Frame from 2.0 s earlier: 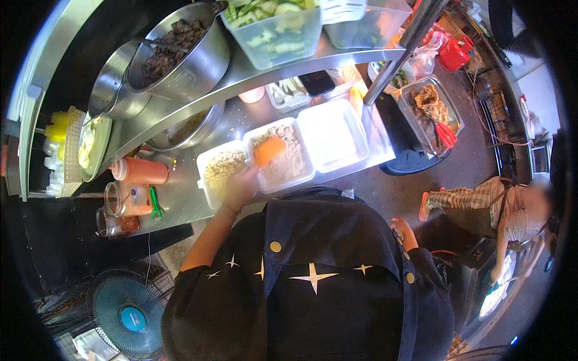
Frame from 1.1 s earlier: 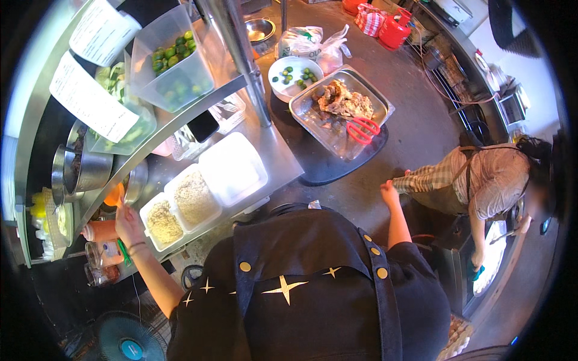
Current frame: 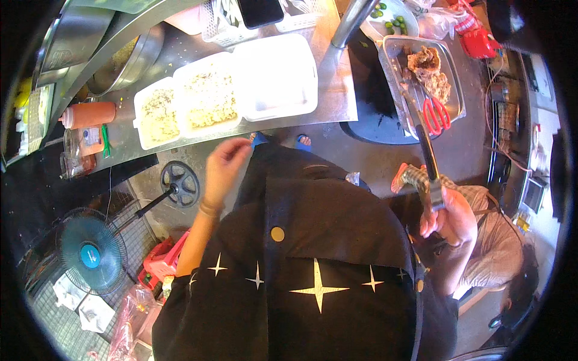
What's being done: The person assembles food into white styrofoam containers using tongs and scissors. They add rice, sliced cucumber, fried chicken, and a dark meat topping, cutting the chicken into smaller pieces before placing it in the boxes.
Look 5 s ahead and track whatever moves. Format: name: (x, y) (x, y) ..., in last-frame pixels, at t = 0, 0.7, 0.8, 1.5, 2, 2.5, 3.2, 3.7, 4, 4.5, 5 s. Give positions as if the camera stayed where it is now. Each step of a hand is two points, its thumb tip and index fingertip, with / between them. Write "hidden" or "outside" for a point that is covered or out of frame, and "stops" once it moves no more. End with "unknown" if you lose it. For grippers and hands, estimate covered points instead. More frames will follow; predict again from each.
metal tongs: (427, 158) (285, 152) (256, 145) (35, 139) (36, 117) (40, 104) (30, 126) (130, 122) (155, 113) (156, 123) (157, 126)
fried egg: hidden (50, 100) (50, 100) (50, 100) (50, 100) (49, 104) (29, 95) (146, 100) (169, 93) stops
left hand: (248, 151)/(248, 143) (238, 185)/(251, 162) (229, 191)/(243, 159) (42, 157)/(34, 151) (38, 139)/(32, 127) (42, 122)/(37, 115) (33, 154)/(30, 151) (122, 149)/(119, 136) (147, 141)/(145, 125) (147, 150)/(143, 136) (151, 152)/(145, 138)
right hand: (449, 188)/(431, 206) (354, 214)/(371, 209) (333, 211)/(355, 203) (161, 159)/(167, 157) (305, 173)/(309, 171) (329, 189)/(327, 187) (348, 185)/(344, 186) (347, 188)/(344, 186) (348, 190)/(345, 190) (343, 196)/(342, 191) (341, 199)/(341, 194)

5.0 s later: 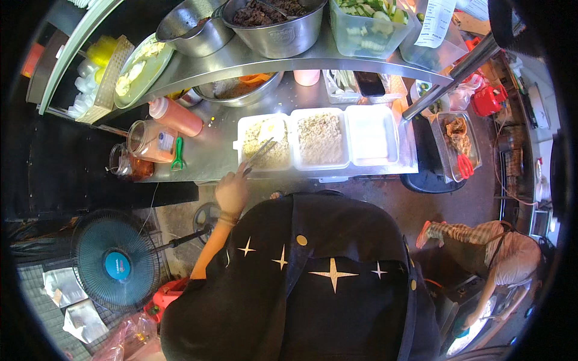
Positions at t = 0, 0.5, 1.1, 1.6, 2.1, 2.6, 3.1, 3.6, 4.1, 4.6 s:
metal tongs: (257, 156) (223, 152) (110, 110) (114, 98) (116, 98) (108, 103) (257, 129) (308, 147) (305, 135) (292, 150)
fried egg: (126, 82) (126, 82) (126, 82) (126, 82) (126, 76) (123, 75) (303, 123) (334, 126) stops
left hand: (244, 179)/(243, 164) (203, 184)/(201, 163) (111, 130)/(106, 123) (111, 119)/(105, 110) (111, 121)/(107, 108) (101, 131)/(97, 122) (223, 148)/(225, 135) (290, 156)/(295, 144) (291, 155)/(291, 138) (280, 168)/(279, 152)

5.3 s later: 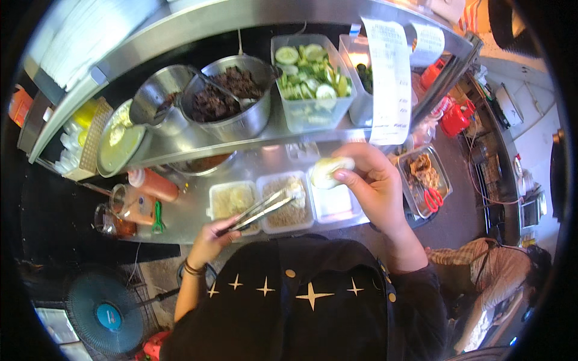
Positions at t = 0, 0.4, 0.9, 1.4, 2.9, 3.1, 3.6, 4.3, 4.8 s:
metal tongs: (257, 212) (283, 215) (288, 226) (276, 219) (223, 232) (220, 227) (226, 225) (253, 227) (228, 237)
cucumber slices: (331, 171) (339, 193) (333, 208) (313, 204) (301, 211) stops
cucumber slices: hidden hidden hidden hidden hidden hidden hidden (294, 203) (245, 218)
left hand: (240, 236)/(240, 216) (260, 241)/(259, 222) (262, 251)/(267, 240) (256, 238)/(259, 233) (217, 245)/(210, 241) (214, 244)/(208, 236) (219, 242)/(214, 232) (233, 251)/(232, 233) (213, 253)/(213, 251)
right hand: (338, 171)/(337, 151) (342, 197)/(346, 184) (337, 214)/(341, 205) (323, 208)/(325, 200) (308, 95)/(307, 86) (295, 61)/(294, 52) (286, 59)/(286, 45) (301, 205)/(301, 193) (327, 247)/(327, 237)

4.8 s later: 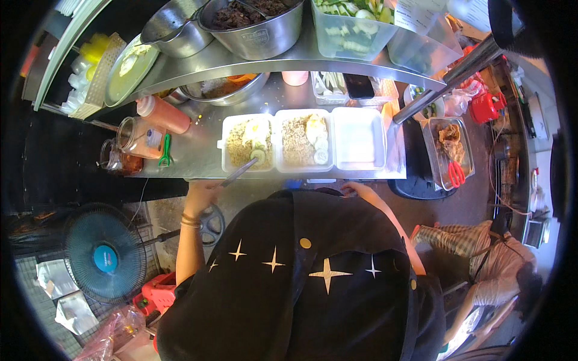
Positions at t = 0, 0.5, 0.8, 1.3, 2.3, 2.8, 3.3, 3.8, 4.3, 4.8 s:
metal tongs: (238, 172) (282, 138) (292, 133) (290, 145) (293, 131) (295, 128) (291, 134) (315, 110) (437, 200) (459, 235)
fried egg: (316, 127) (316, 127) (317, 130) (321, 142) (322, 144) stops
left hand: (219, 189)/(220, 187) (265, 152)/(264, 145) (276, 146)/(277, 143) (272, 159)/(274, 151) (277, 139)/(278, 130) (282, 140)/(280, 130) (277, 143)/(279, 131) (295, 125)/(301, 110) (444, 185)/(441, 179) (453, 174)/(447, 168)
right hand: (342, 197)/(343, 187) (370, 229)/(375, 226) (371, 251)/(373, 250) (371, 256)/(372, 253) (372, 255)/(369, 255) (368, 260)/(365, 260) (362, 265)/(360, 265) (348, 241)/(348, 244) (448, 197)/(440, 190) (461, 234)/(453, 232)

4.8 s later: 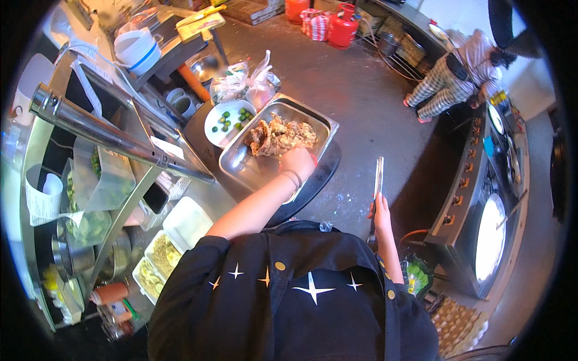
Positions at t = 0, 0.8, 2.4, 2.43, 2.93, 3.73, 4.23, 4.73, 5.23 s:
metal tongs: (377, 194) (284, 139) (162, 245) (161, 245) (167, 249) (165, 242) (159, 236) (159, 239) (163, 243)
red-handled scissors: (312, 158) (270, 177) (181, 287) (181, 287) (182, 286) (173, 278) (172, 288) (172, 282) (179, 280)
fried chicken piece: hidden (261, 140) (146, 253) (146, 254) (153, 263) (156, 258) (148, 250) (146, 250) (149, 254)
left hand: (308, 157)/(298, 157) (272, 179)/(260, 172) (181, 290)/(177, 278) (180, 290)/(176, 278) (183, 288)/(179, 278) (173, 279)/(176, 277) (173, 291)/(169, 283) (163, 279)/(162, 278) (179, 281)/(180, 281)
right hand: (378, 193)/(370, 196) (289, 148)/(300, 145) (172, 245)/(172, 238) (171, 245)/(171, 238) (171, 244)/(177, 237) (166, 241)/(173, 231) (162, 233)/(174, 227) (163, 239)/(174, 234) (166, 242)/(178, 239)

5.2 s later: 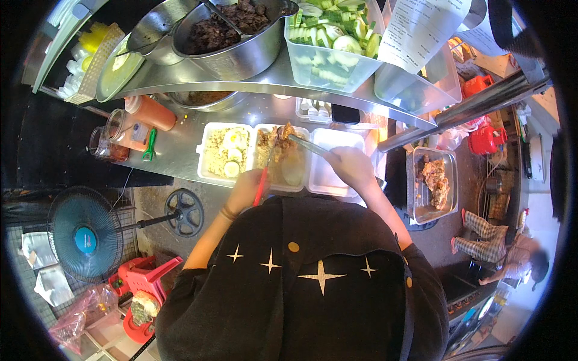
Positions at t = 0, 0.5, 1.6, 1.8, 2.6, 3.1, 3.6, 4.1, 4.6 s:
metal tongs: (314, 148) (308, 155) (306, 148) (306, 145) (321, 131) (314, 149) (315, 151) (315, 156) (323, 145)
red-handled scissors: (263, 180) (261, 179) (255, 171) (256, 169) (252, 174) (265, 180) (265, 184) (267, 177) (258, 182)
fried chicken piece: (283, 137) (284, 143) (277, 142) (278, 142) (283, 125) (283, 129) (285, 139) (288, 144) (296, 134)
left hand: (268, 184)/(265, 184) (268, 182)/(269, 183) (262, 178)/(262, 175) (262, 176)/(261, 175) (257, 180)/(263, 173) (273, 181)/(274, 182) (270, 188)/(270, 185) (275, 182)/(274, 182) (263, 191)/(268, 172)
right hand: (326, 154)/(332, 162) (315, 158)/(325, 163) (316, 153)/(325, 154) (314, 148)/(325, 147) (336, 145)/(338, 144) (322, 160)/(322, 159) (328, 160)/(330, 165) (327, 162)/(333, 165) (336, 154)/(338, 163)

